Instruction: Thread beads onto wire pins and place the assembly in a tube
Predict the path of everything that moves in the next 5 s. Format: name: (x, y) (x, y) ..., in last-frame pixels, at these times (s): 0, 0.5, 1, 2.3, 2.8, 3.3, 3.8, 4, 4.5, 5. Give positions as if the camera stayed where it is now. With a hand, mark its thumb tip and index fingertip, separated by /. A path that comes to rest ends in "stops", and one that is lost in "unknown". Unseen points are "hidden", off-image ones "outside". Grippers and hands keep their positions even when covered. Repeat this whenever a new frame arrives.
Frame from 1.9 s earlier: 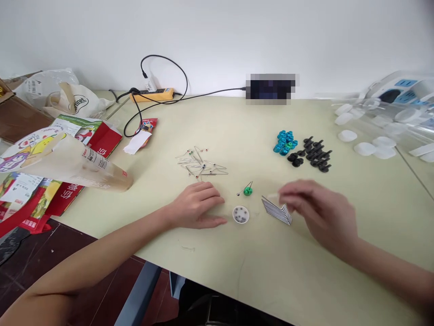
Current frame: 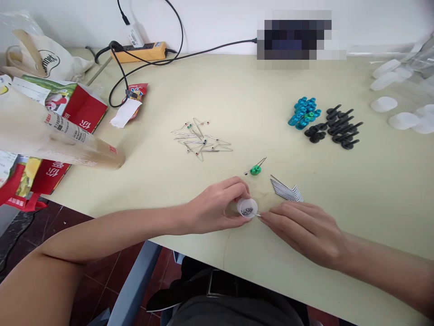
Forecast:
straight metal pin: (258, 216) (255, 214) (254, 213) (255, 215) (255, 214) (255, 212) (254, 212) (253, 211) (255, 208) (283, 197)
left hand: (250, 219)/(252, 207) (245, 218)/(241, 207) (247, 219)/(241, 207) (249, 221)/(241, 210) (249, 221)/(240, 208) (248, 220)/(239, 210) (247, 217)/(244, 212) (248, 219)/(245, 209) (254, 234)/(250, 205) (248, 178)/(255, 163)
right hand: (277, 221)/(265, 219) (272, 221)/(263, 219) (271, 221)/(263, 220) (273, 221)/(264, 220) (273, 221)/(264, 221) (270, 219)/(266, 217) (274, 220)/(263, 219) (274, 217)/(263, 217) (274, 210)/(264, 211) (295, 198)/(289, 202)

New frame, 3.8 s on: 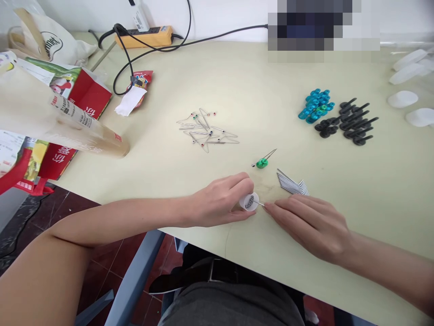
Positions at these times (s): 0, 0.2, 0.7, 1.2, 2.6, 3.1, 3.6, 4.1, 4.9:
green plastic piece with wire stem: (262, 163) (262, 163) (262, 163) (262, 163) (261, 149) (261, 150) (262, 151) (260, 153) (259, 136)
straight metal pin: (260, 204) (259, 203) (261, 200) (293, 190) (280, 143) (279, 144) (278, 146) (276, 149) (280, 133)
left hand: (252, 209)/(250, 203) (254, 210)/(251, 200) (259, 225)/(256, 196) (256, 169)/(263, 155) (272, 147)/(268, 143) (272, 147)/(268, 145) (272, 147)/(272, 146) (276, 150)/(275, 149) (280, 130)/(275, 139)
right hand: (280, 213)/(269, 210) (280, 209)/(269, 208) (281, 202)/(271, 203) (305, 191)/(299, 194) (294, 147)/(291, 149) (294, 150)/(291, 151) (293, 150)/(289, 153) (291, 151)/(285, 155) (297, 142)/(283, 136)

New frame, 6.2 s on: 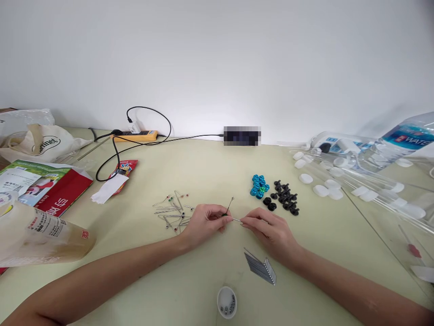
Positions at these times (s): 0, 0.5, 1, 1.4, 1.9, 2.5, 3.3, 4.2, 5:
right hand: (249, 224)/(241, 223) (247, 225)/(239, 221) (249, 227)/(239, 221) (249, 222)/(242, 220) (250, 223)/(241, 222) (250, 226)/(240, 221) (248, 222)/(242, 220) (251, 222)/(241, 219) (250, 224)/(234, 217)

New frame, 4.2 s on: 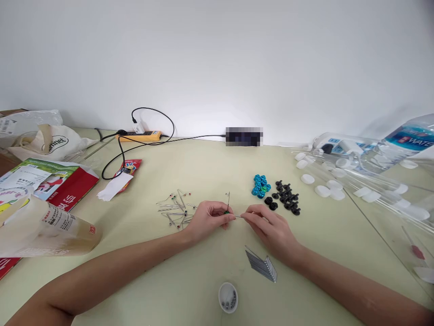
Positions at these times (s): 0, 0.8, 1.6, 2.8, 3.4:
green plastic piece with wire stem: (227, 212) (228, 218) (226, 212) (221, 201) (218, 192)
straight metal pin: (239, 216) (242, 221) (239, 218) (239, 210) (229, 229)
left hand: (236, 217)/(236, 219) (236, 220)/(238, 224) (237, 216)/(236, 219) (229, 206)/(229, 204) (223, 193)/(224, 193)
right hand: (252, 220)/(242, 217) (251, 222)/(236, 215) (249, 222)/(242, 219) (252, 217)/(245, 218) (242, 230)/(234, 227)

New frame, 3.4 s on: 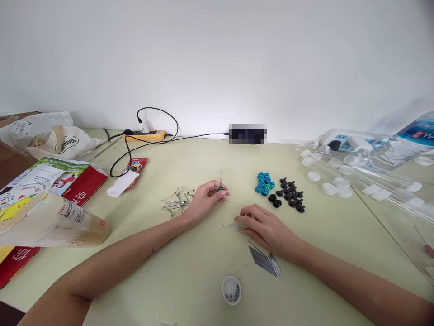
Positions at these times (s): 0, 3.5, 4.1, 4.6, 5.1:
green plastic piece with wire stem: (221, 189) (223, 194) (223, 193) (223, 194) (229, 207)
straight metal pin: (232, 225) hidden hidden (270, 237) (276, 237)
left hand: (226, 190)/(227, 190) (230, 198)/(230, 196) (230, 199)/(230, 197) (230, 199)/(230, 197) (238, 213)/(237, 212)

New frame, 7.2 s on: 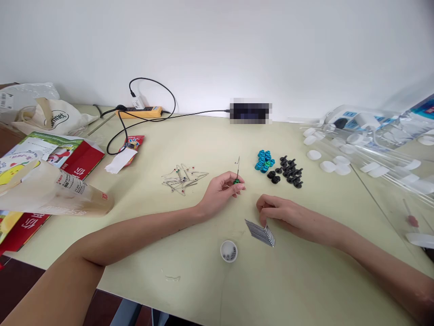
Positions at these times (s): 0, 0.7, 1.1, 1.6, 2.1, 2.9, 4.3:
green plastic piece with wire stem: (237, 181) (237, 181) (237, 182) (243, 190) (247, 198) (239, 186) (234, 173)
black plastic piece: hidden hidden hidden hidden hidden (277, 181) (247, 195)
left hand: (245, 184)/(244, 184) (244, 185)/(245, 185) (245, 186)/(246, 185) (251, 197)/(251, 192) (252, 204)/(254, 201) (248, 192)/(243, 187) (234, 175)/(233, 171)

